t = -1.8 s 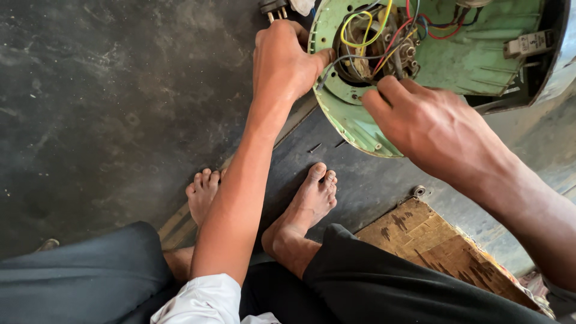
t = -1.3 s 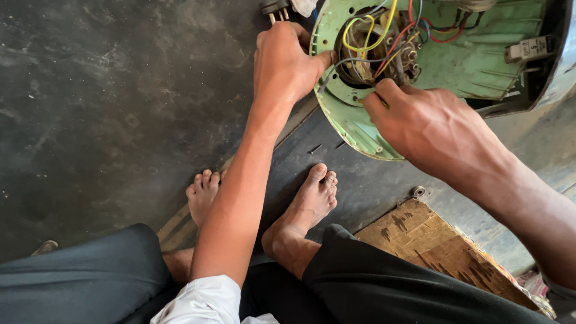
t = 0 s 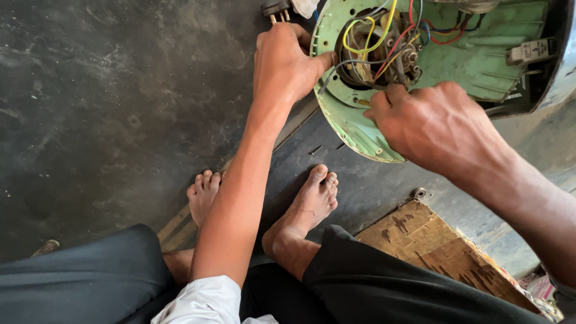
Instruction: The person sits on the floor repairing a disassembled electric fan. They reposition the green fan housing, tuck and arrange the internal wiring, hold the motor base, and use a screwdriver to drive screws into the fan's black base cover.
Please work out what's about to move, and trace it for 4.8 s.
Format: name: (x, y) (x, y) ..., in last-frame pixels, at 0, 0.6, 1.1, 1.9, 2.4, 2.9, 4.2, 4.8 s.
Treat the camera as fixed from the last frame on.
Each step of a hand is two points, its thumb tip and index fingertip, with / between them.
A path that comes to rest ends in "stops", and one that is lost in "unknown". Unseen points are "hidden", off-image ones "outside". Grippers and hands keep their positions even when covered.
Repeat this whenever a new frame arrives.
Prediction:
green fan housing with motor and wires: (436, 56) (436, 57) (442, 52) (444, 42) (439, 35) (432, 32) (434, 26) (434, 21)
yellow screwdriver: (367, 103) (366, 103) (372, 102) (383, 100) hidden hidden hidden hidden
left hand: (330, 56)/(312, 51) (332, 57)/(313, 52) (335, 57)/(315, 50) (337, 48)/(315, 41) (332, 41)/(308, 38) (331, 39)/(309, 35) stops
right hand: (379, 112)/(395, 105) (395, 112)/(386, 99) (395, 118)/(388, 106) (378, 112)/(396, 101) (390, 98)/(391, 91) (393, 100)/(384, 74) (381, 95)/(381, 82) (381, 101)/(382, 91)

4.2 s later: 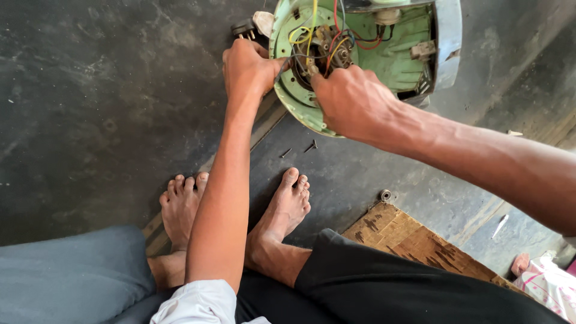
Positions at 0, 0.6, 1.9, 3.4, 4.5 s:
green fan housing with motor and wires: (367, 50) (366, 46) (363, 51) (355, 62) (359, 66)
left hand: (290, 59)/(269, 60) (289, 60)/(270, 62) (277, 66)/(269, 68) (289, 59)/(279, 40) (278, 38)/(279, 36)
right hand: (332, 101)/(331, 90) (333, 106)/(332, 98) (333, 103)/(331, 94) (331, 148)/(333, 144) (392, 188)/(398, 181)

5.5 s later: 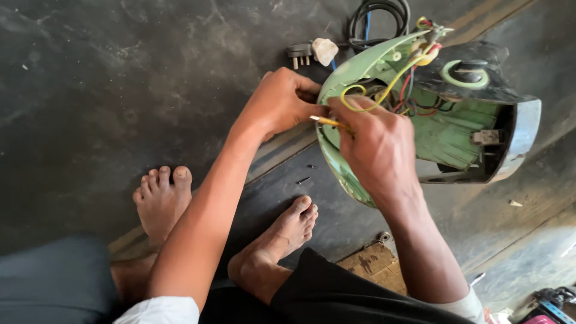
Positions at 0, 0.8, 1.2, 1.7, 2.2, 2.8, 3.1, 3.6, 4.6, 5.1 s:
green fan housing with motor and wires: (428, 117) (429, 122) (429, 118) (427, 118) (421, 110) (431, 112) (434, 116) (434, 133) hidden (407, 150)
yellow screwdriver: (335, 123) (343, 92) (331, 93) (329, 92) (391, 152) (353, 110) (352, 108) (358, 106) hidden hidden
small black screw: (330, 183) (330, 183) (330, 183) (330, 183) (330, 183) (333, 95) (331, 94) (327, 94) hidden hidden
left hand: (325, 113)/(325, 95) (323, 119)/(322, 107) (321, 115)/(325, 102) (321, 111)/(328, 98) (321, 113)/(321, 99) (320, 111)/(319, 98) (318, 109)/(318, 97) (311, 108)/(313, 96) unknown
right hand: (341, 123)/(332, 103) (350, 107)/(349, 102) (340, 103)/(350, 101) (340, 105)/(347, 99) (393, 163)/(395, 142) (358, 117)/(357, 108) (358, 117)/(358, 107) (366, 112)/(362, 107) unknown

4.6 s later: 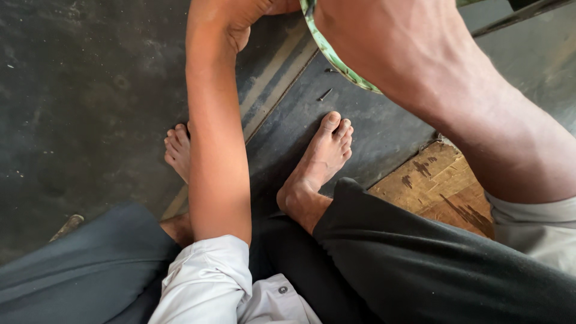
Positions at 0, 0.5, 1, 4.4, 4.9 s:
green fan housing with motor and wires: hidden outside outside (310, 53) (304, 47)

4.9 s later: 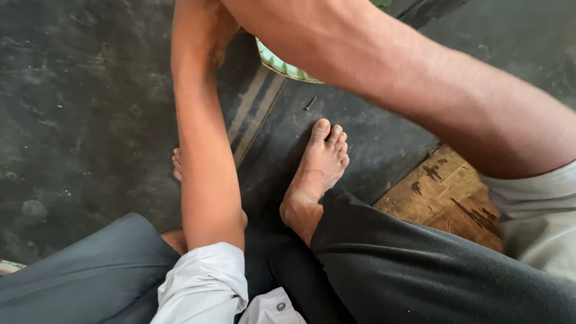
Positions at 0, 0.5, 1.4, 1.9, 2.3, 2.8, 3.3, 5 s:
green fan housing with motor and wires: (284, 66) (287, 72) outside outside outside (277, 0) (271, 5) (263, 6)
left hand: outside outside (274, 58)/(255, 57) (271, 58)/(259, 61) (287, 63)/(269, 63) (292, 63)/(278, 59) (311, 76)/(298, 59) (234, 27)/(222, 21)

